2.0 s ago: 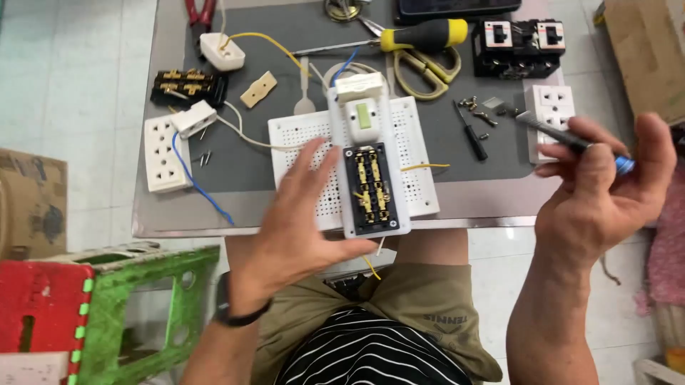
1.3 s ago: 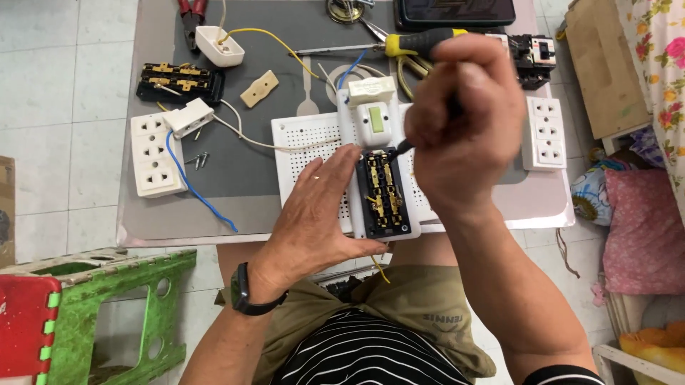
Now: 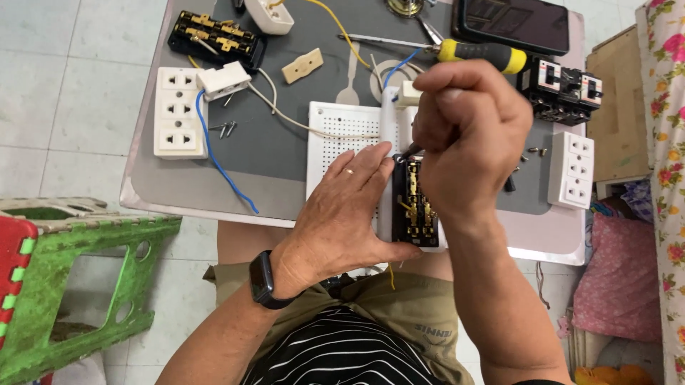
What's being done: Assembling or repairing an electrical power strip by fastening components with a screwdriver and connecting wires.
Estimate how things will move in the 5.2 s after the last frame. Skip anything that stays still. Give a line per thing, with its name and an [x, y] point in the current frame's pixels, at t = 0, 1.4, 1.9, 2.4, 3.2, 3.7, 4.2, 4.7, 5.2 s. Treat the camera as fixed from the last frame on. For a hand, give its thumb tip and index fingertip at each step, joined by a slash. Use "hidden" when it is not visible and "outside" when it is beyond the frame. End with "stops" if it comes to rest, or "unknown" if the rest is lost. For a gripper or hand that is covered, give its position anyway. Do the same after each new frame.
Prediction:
black precision screwdriver with blue cap: [420, 143] hidden [429, 154] [453, 118] [423, 131] [443, 142] [447, 120] [464, 132] [457, 140]
left hand: [415, 258]/[390, 163] [416, 255]/[399, 161] [415, 253]/[408, 160] [411, 255]/[398, 165] [412, 252]/[399, 161] [415, 252]/[401, 162] [413, 252]/[398, 161] stops
right hand: [445, 100]/[420, 87] [409, 100]/[399, 146] [444, 46]/[419, 123] [499, 50]/[444, 118] [403, 77]/[399, 147] [415, 104]/[442, 161] [476, 46]/[431, 118] [535, 68]/[451, 109] [535, 59]/[470, 76]

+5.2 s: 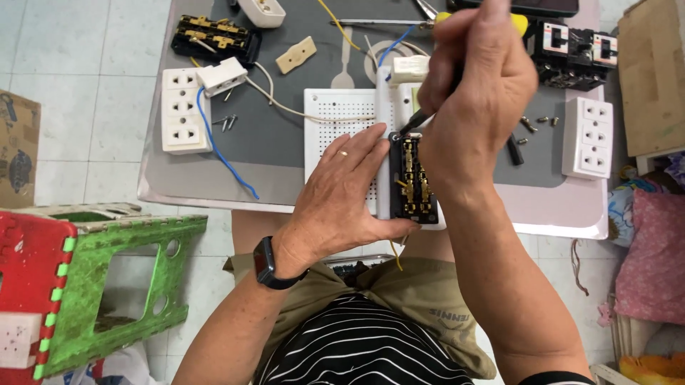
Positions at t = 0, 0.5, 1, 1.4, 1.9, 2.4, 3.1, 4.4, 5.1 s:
black precision screwdriver with blue cap: [430, 107] [406, 113] [404, 121] [403, 128] hidden hidden hidden [440, 100] [450, 110]
left hand: [414, 232]/[388, 141] [414, 231]/[387, 142] [415, 230]/[390, 142] [412, 228]/[394, 137] [413, 229]/[390, 142] [413, 227]/[389, 143] [417, 227]/[385, 140] [415, 229]/[391, 139] [390, 141]/[399, 130]
right hand: [495, 11]/[438, 40] [446, 15]/[399, 53] [445, 28]/[403, 38] [398, 29]/[422, 101] [358, 67]/[399, 117] [392, 58]/[380, 106] [403, 70]/[422, 71] [435, 93]/[433, 60] [442, 113]/[441, 56]

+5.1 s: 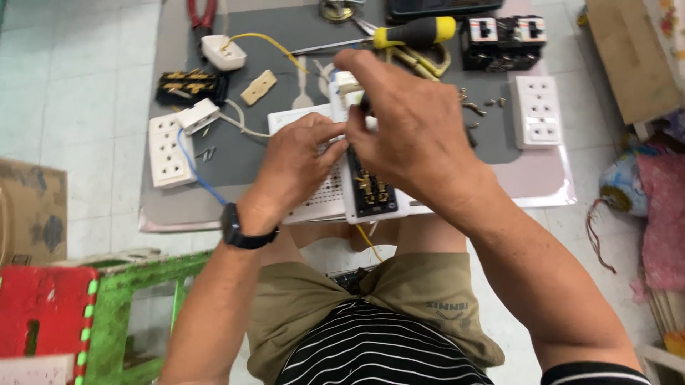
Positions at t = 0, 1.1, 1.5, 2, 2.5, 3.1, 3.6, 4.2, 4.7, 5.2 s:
black precision screwdriver with blue cap: [365, 105] [607, 147] [603, 147] [586, 150] [461, 183] [408, 189] [412, 182] [406, 162] [414, 167] [423, 173]
left hand: [344, 143]/[350, 133] [347, 120]/[338, 125] [505, 90]/[482, 96] [399, 74]/[407, 52] [387, 223]/[365, 158] [390, 222]/[362, 149] [398, 219]/[359, 144] [399, 216]/[361, 145] stops
right hand: [361, 108]/[343, 62] [643, 152]/[661, 138] [641, 154]/[652, 145] [629, 148]/[634, 143] [487, 155]/[472, 158] [414, 171]/[406, 152] [382, 194]/[377, 214] [413, 135]/[386, 151] [395, 163]/[377, 177] [437, 158]/[400, 189]

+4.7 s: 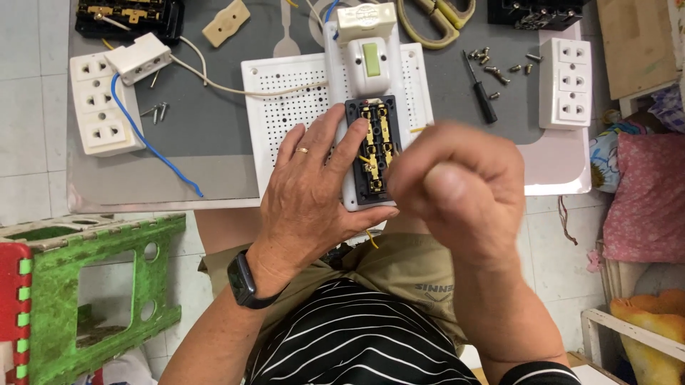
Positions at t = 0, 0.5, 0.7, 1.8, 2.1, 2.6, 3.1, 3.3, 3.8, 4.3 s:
black precision screwdriver with blue cap: [457, 178] [473, 190] [459, 183] [476, 200] [458, 199] [487, 203] [449, 173] [449, 191] [444, 186] [442, 183]
right hand: [434, 174]/[396, 182] [513, 180]/[427, 203] [396, 188]/[429, 155] [513, 156]/[465, 218] [525, 161]/[443, 212] [537, 180]/[473, 192] [441, 123]/[464, 110] [449, 174]/[444, 157] [439, 173]/[428, 148] [400, 177]/[432, 149]

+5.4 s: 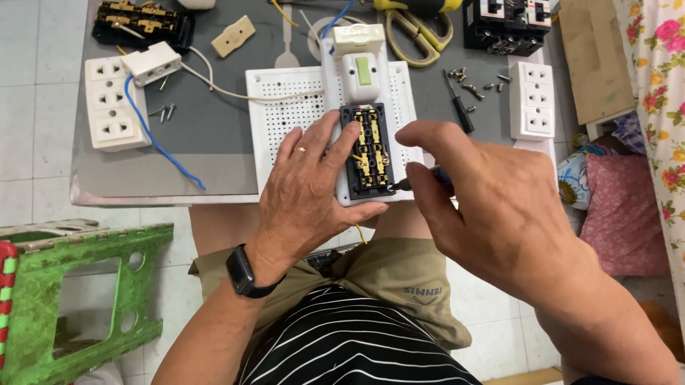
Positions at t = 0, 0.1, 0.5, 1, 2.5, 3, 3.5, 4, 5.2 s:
black precision screwdriver with blue cap: [430, 179] [431, 178] [431, 180] [434, 185] [441, 188] [439, 179] [445, 181] [447, 182] [456, 183]
left hand: [384, 209]/[353, 124] [383, 209]/[354, 123] [383, 207]/[354, 122] [385, 209]/[355, 124] [389, 221]/[364, 141] [388, 206]/[361, 132] [387, 208]/[361, 133] [390, 205]/[361, 133] [396, 192]/[402, 180]
right hand: [417, 169]/[412, 140] [421, 170]/[409, 136] [425, 168]/[416, 136] [428, 173]/[419, 142] [441, 169]/[437, 149] [435, 160]/[432, 142] [443, 168]/[435, 142] [444, 175]/[426, 144] [454, 182]/[437, 136]

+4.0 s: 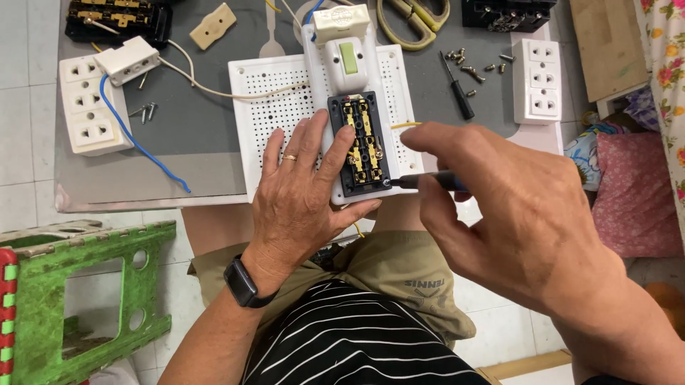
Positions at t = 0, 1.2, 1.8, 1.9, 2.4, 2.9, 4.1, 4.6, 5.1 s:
black precision screwdriver with blue cap: [437, 181] [445, 183] [489, 198] [506, 196] [597, 127] [596, 132] [595, 134] [552, 145] [440, 131]
small silver screw: [386, 183] hidden hidden hidden hidden hidden [504, 92] stops
left hand: [383, 201]/[349, 127] [388, 189]/[393, 176] [401, 178]/[395, 182] [411, 177]/[399, 177] [448, 145]/[422, 139] [426, 89]/[401, 102] [553, 60]/[536, 66] [377, 207]/[355, 86] [378, 192]/[362, 64]
right hand: [434, 173]/[413, 140] [445, 181]/[422, 133] [488, 204]/[498, 181] [505, 202]/[519, 176] [639, 128]/[632, 123] [640, 141]/[631, 130] [639, 142]/[637, 133] [598, 142]/[602, 130] [469, 140]/[466, 122]

